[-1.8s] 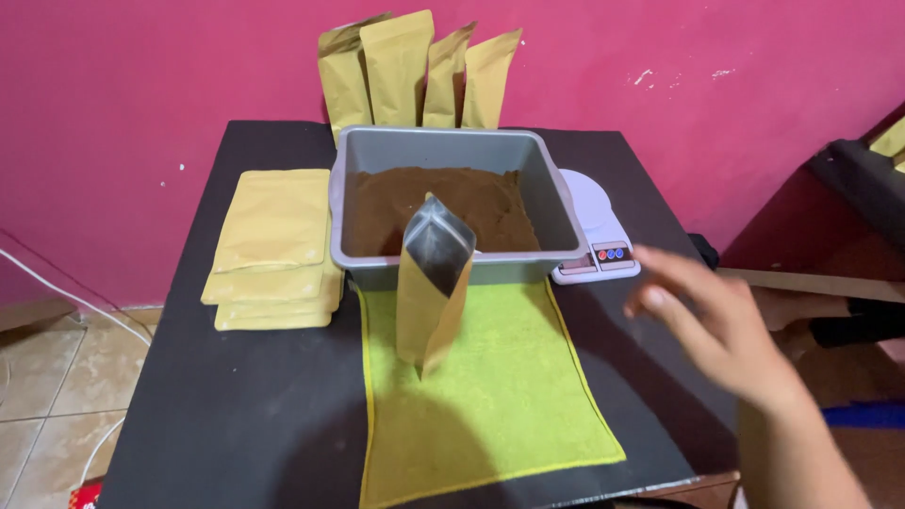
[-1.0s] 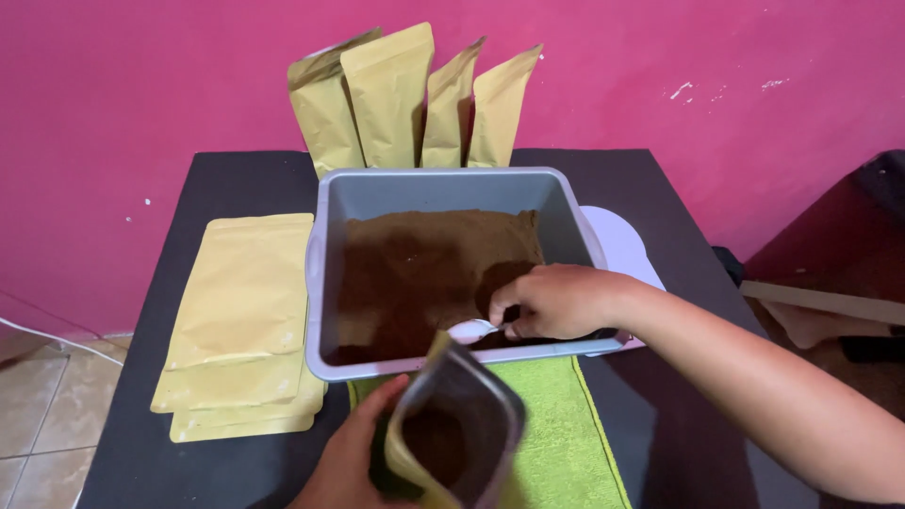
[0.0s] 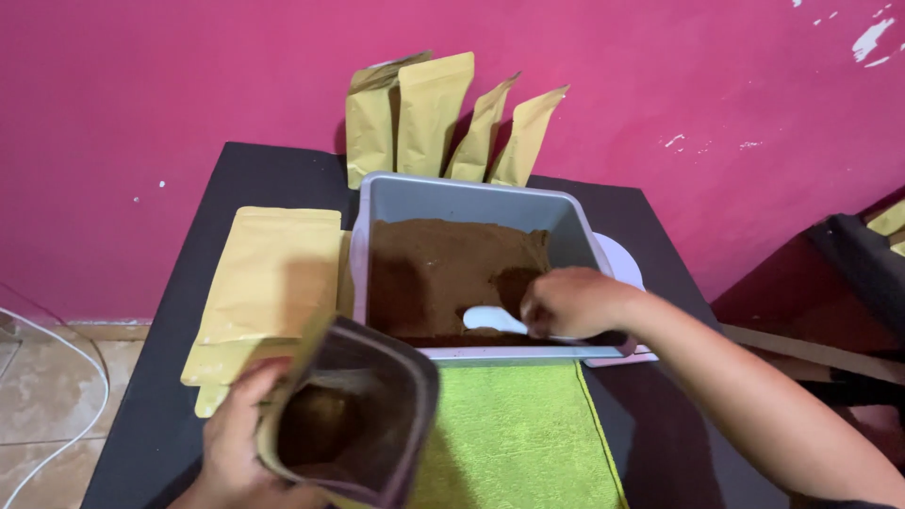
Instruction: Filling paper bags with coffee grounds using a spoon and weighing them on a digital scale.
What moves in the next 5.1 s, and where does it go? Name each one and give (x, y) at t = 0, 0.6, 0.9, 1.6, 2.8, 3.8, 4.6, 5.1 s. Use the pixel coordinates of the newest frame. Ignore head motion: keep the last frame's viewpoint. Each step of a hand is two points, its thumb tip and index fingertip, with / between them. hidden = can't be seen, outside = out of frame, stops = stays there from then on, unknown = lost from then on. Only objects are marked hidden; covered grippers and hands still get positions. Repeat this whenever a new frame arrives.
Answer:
open foil-lined kraft paper bag: hidden (370, 372) (381, 364) (423, 220) (417, 217) (419, 211) (388, 191) (379, 310)
white plastic spoon: (512, 324) (472, 307) (494, 314) (588, 267) hidden (547, 300) (591, 225) (644, 430)
right hand: (536, 322)/(536, 334) (487, 297)/(470, 299) (502, 301)/(488, 311) (583, 231)/(568, 242) (519, 203)/(497, 199) (550, 276)/(535, 283) (580, 236)/(570, 222) (598, 131)/(605, 137)

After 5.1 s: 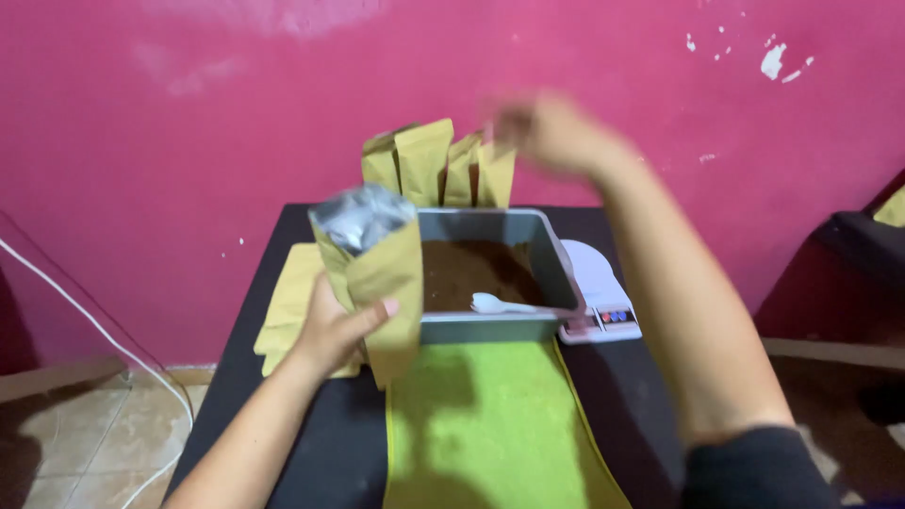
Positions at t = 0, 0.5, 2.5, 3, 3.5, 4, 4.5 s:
open foil-lined kraft paper bag: (375, 280) (449, 349) (455, 330) stops
left hand: (405, 296)/(378, 255) (462, 380)/(452, 337) unknown
right hand: (502, 141)/(514, 146) outside/(363, 10) (700, 341)/(695, 336) (700, 342)/(695, 338) (703, 343)/(698, 336) (702, 337)/(704, 336) (712, 341)/(708, 339)

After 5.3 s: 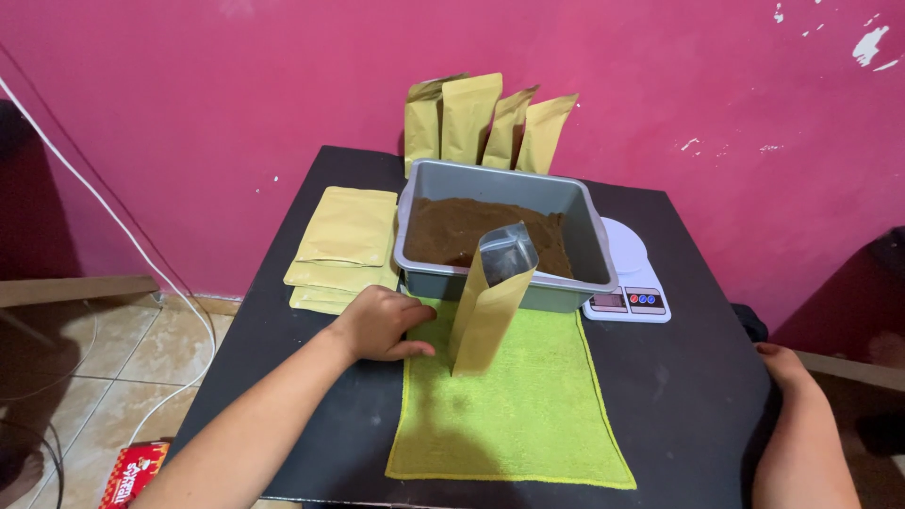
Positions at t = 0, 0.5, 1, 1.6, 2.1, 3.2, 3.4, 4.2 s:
open foil-lined kraft paper bag: (491, 297) (491, 297) (491, 297) (502, 384) (494, 313) (672, 190) stops
left hand: (434, 352)/(428, 319) (435, 348)/(429, 317) (439, 330)/(420, 315) (479, 395)/(489, 335) (476, 398)/(473, 309) (466, 389)/(477, 347) (466, 391)/(475, 349) (474, 387)/(472, 354)
right hand: (742, 354)/(736, 351) (743, 353)/(736, 351) (739, 349)/(739, 358) (763, 364)/(763, 370) (603, 362)/(644, 314) (736, 174)/(724, 175) (793, 165)/(789, 158) (728, 354)/(730, 345)

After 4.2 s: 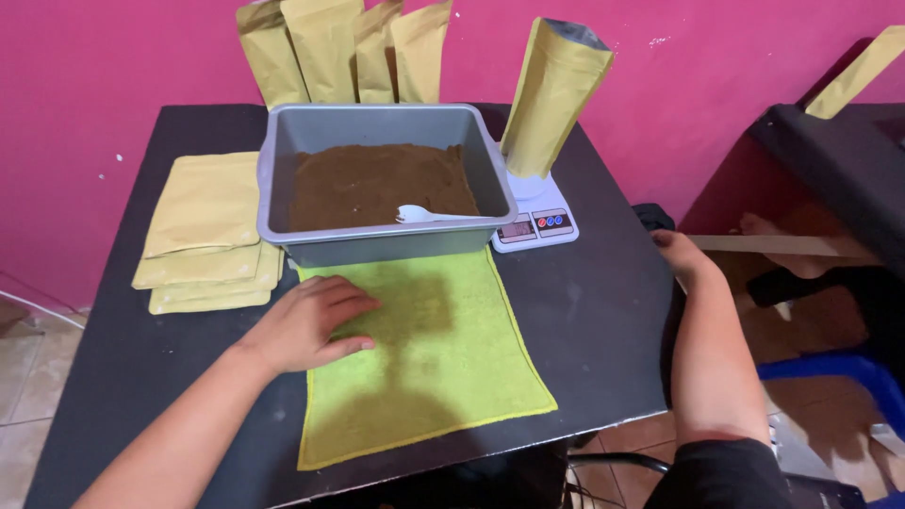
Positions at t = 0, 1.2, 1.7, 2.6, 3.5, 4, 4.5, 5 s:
open foil-lined kraft paper bag: (553, 98) (553, 98) (553, 98) (439, 48) (219, 247) (254, 219) (265, 216) (269, 228)
white plastic spoon: (437, 216) (437, 216) (437, 216) (437, 216) (425, 215) (417, 199) (411, 198) (396, 120)
left hand: (376, 344)/(375, 308) (376, 329)/(378, 309) (377, 335)/(372, 318) (358, 317)/(305, 239) (240, 306)/(134, 253) (226, 294)/(126, 222) (212, 283)/(152, 225) (228, 283)/(170, 234)
right hand: (631, 253)/(633, 244) (704, 170)/(696, 192) (458, 185)/(445, 176) outside (454, 218)/(448, 214) (433, 197)/(424, 196) (431, 188)/(422, 188) (426, 100)/(418, 103)

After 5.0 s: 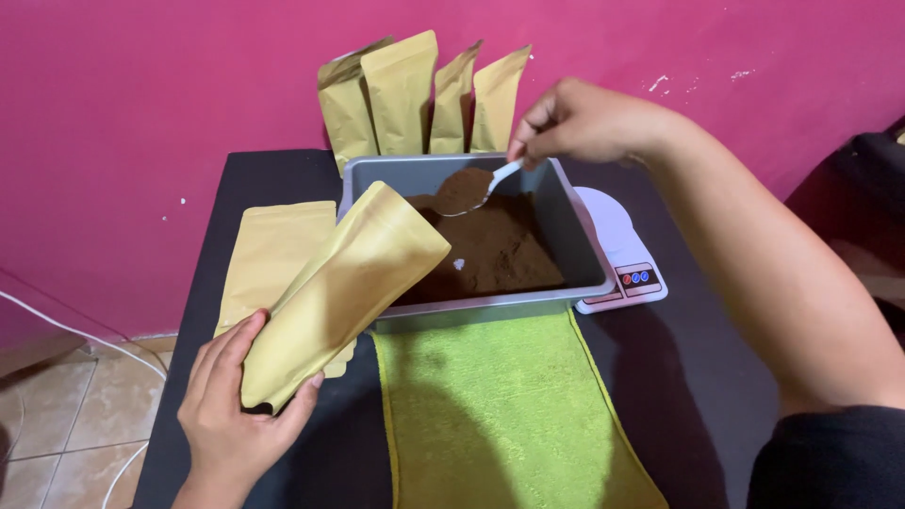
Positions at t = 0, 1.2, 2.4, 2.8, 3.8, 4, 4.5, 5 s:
open foil-lined kraft paper bag: (344, 294) (339, 296) (345, 294) (349, 295) (517, 336) (722, 180) (639, 147) (628, 142)
white plastic spoon: (489, 185) (461, 213) (448, 192) (452, 173) (515, 239) (525, 249) stops
left hand: (311, 367)/(256, 320) (314, 371)/(265, 316) (325, 373)/(271, 317) (327, 374)/(271, 319) (422, 481)/(380, 388) (401, 440)/(374, 369) (388, 422)/(368, 359) (374, 405)/(375, 388)
right hand: (521, 162)/(512, 165) (499, 203)/(477, 204) (464, 162)/(460, 175) (500, 168)/(483, 157) (653, 290)/(643, 297) (852, 61)/(850, 69) (729, 86)/(724, 83) (727, 224)/(730, 235)

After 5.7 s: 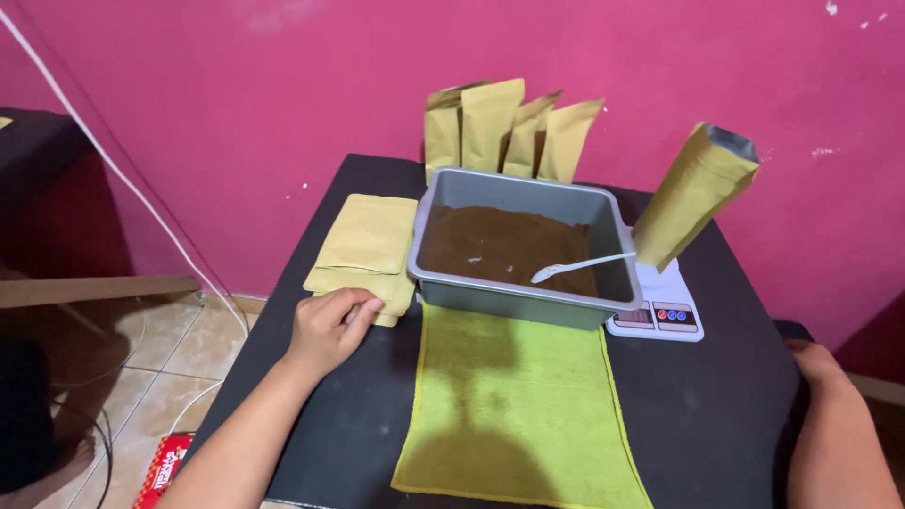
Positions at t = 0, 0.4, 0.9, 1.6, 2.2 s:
left hand: (377, 301)/(374, 304) (390, 324)/(371, 333) (394, 330)/(359, 349) (381, 313)/(366, 303) (473, 420)/(460, 422)
right hand: (768, 349)/(769, 345) (770, 354)/(768, 349) (775, 357)/(778, 351) (786, 347)/(789, 344) (625, 251)/(619, 232)

